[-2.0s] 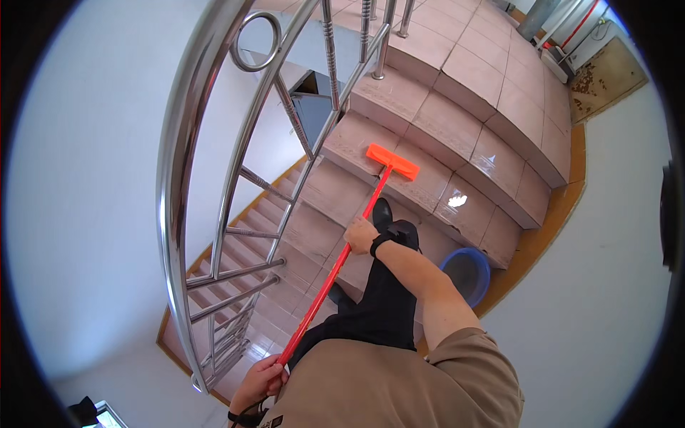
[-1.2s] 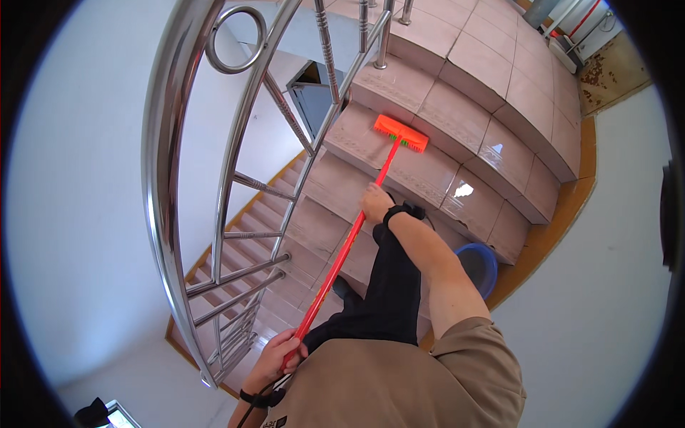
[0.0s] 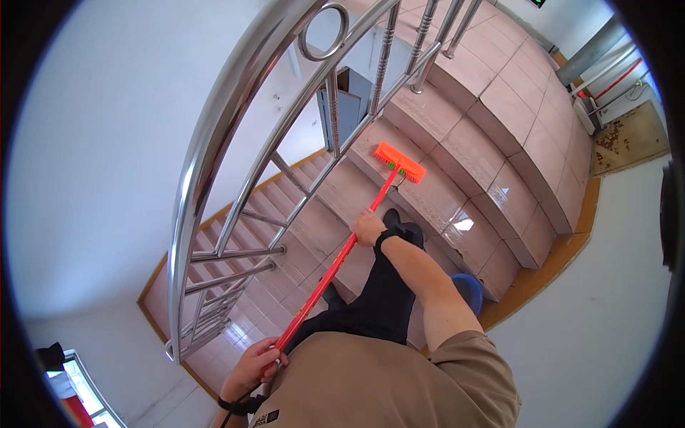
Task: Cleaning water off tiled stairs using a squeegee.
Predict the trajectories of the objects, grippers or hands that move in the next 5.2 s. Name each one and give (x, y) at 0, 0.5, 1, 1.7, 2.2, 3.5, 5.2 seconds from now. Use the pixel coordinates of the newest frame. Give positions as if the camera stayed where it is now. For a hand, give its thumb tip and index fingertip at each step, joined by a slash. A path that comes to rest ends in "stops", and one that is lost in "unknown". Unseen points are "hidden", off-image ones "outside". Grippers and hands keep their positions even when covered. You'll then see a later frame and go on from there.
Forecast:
orange floor brush squeegee with red handle: (351, 242) (364, 219) (343, 248) (353, 216) (350, 221) (349, 211) (350, 221)
left hand: (276, 350)/(284, 341) (290, 321)/(298, 314) (266, 357)/(277, 350) (286, 324)/(295, 318) (287, 332)/(295, 326) (282, 315)/(291, 310) (288, 328)/(295, 321)
right hand: (358, 239)/(360, 234) (368, 216)/(372, 211) (351, 244)/(354, 239) (359, 215)/(363, 209) (356, 219)/(360, 214) (357, 212)/(360, 205) (355, 217)/(359, 211)

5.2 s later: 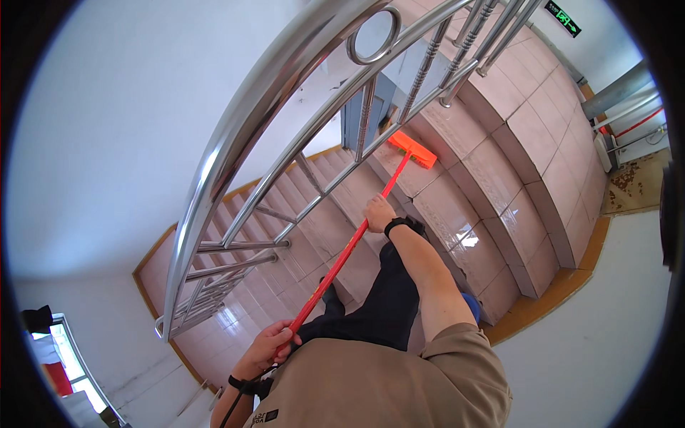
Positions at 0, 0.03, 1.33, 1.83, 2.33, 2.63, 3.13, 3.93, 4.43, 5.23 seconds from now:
orange floor brush squeegee with red handle: (362, 229) (362, 231) (372, 235) (358, 256) (349, 269) (370, 250) (377, 245) (353, 272) (385, 247) (362, 276)
left hand: (287, 331)/(295, 324) (287, 332)/(294, 326) (298, 337)/(305, 330) (280, 356)/(288, 348) (266, 368)/(274, 358) (287, 346)/(294, 336) (290, 337)/(298, 329) (258, 360)/(266, 350) (295, 333)/(301, 324) (267, 363)/(274, 355)
right hand: (367, 225)/(371, 218) (366, 227)/(370, 221) (376, 231)/(380, 225) (366, 250)/(370, 244) (357, 261)/(360, 256) (378, 245)/(381, 240) (383, 242)/(387, 235) (360, 266)/(366, 261) (387, 246)/(395, 236) (368, 271)/(373, 264)

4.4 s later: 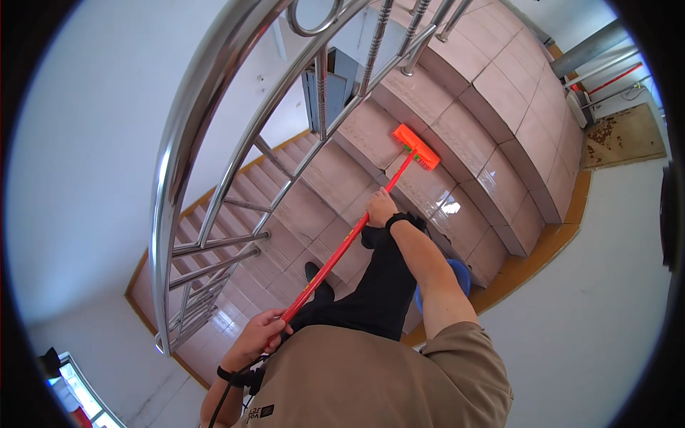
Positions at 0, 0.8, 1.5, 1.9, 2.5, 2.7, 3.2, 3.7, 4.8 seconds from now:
orange floor brush squeegee with red handle: (362, 223) (342, 254) (360, 242) (375, 227) (345, 260) (344, 265) (367, 243) (371, 238) (372, 247)
left hand: (282, 322)/(288, 313) (261, 358)/(267, 348) (275, 346)/(282, 337) (293, 327)/(300, 318) (259, 364)/(265, 355) (258, 374)/(263, 361) (282, 346)/(286, 334) (286, 338)/(292, 326) (282, 340)/(287, 329)
right hand: (365, 221)/(372, 211) (349, 250)/(353, 241) (363, 239)/(368, 232) (377, 223)/(381, 217) (349, 256)/(355, 248) (347, 261)/(353, 252) (370, 241)/(375, 233) (376, 237)/(380, 230) (376, 245)/(381, 239)

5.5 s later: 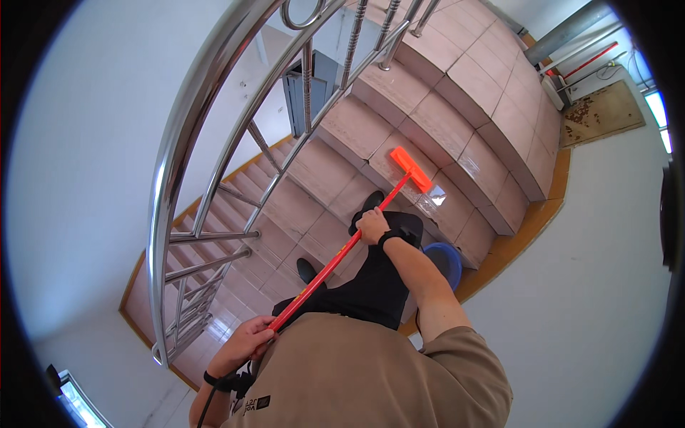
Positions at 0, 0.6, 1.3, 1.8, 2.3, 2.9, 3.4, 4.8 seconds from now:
orange floor brush squeegee with red handle: (355, 238) (346, 258) (382, 231) (352, 252) (361, 241) (374, 216) (338, 243) (331, 236)
left hand: (272, 332)/(277, 322) (263, 361)/(268, 350) (309, 323)/(313, 313) (274, 355)/(279, 345) (286, 339)/(292, 333) (302, 315)/(306, 309) (263, 350)/(271, 344) (278, 355)/(279, 337)
right hand: (360, 237)/(362, 232) (350, 255)/(354, 250) (382, 225)/(383, 222) (353, 245)/(356, 241) (363, 237)/(364, 229) (371, 214)/(373, 208) (343, 239)/(344, 229) (335, 228)/(336, 222)

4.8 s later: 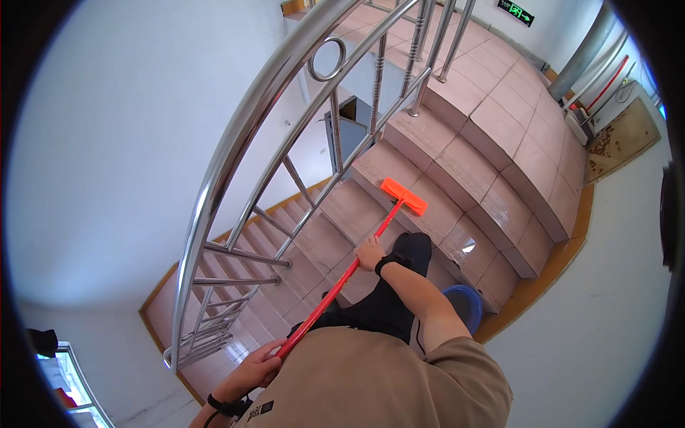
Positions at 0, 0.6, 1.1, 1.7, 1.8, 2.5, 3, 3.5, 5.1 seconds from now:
orange floor brush squeegee with red handle: (353, 265) (358, 242) (348, 253) (334, 265) (336, 261) (347, 248) (341, 257) (354, 232) (346, 219)
left hand: (282, 360)/(288, 345) (300, 315)/(305, 296) (293, 326)/(299, 307) (274, 344)/(281, 327) (279, 336)/(286, 319) (293, 315)/(301, 298) (264, 364)/(273, 333) (290, 331)/(299, 317) (289, 317)/(298, 304)
right hand: (361, 261)/(362, 256) (336, 292)/(331, 275) outside outside outside (355, 243)/(352, 222) (348, 258)/(350, 248) (359, 231)/(358, 223) (353, 222)/(352, 217)

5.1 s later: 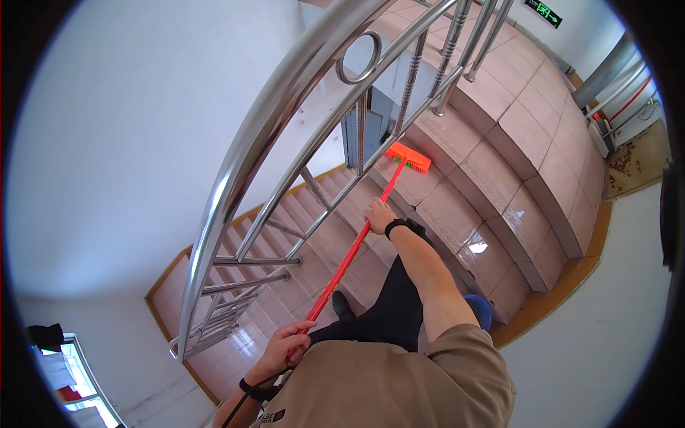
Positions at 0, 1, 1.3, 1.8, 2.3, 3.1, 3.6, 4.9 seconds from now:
orange floor brush squeegee with red handle: (364, 230) (361, 244) (370, 227) (362, 259) (361, 267) (378, 255) (360, 285) (370, 289)
left hand: (305, 340)/(313, 325) (295, 351)/(306, 342) (305, 330)/(316, 320) (291, 360)/(303, 352) (284, 363)/(296, 357) (300, 346)/(311, 341) (275, 374)/(288, 370) (277, 367)/(288, 365)
right hand: (369, 227)/(368, 222) (367, 240)/(367, 233) (374, 227)/(374, 219) (365, 255)/(368, 245) (369, 265)/(371, 255) (382, 255)/(385, 243) (365, 283)/(370, 269) (375, 284)/(379, 273)

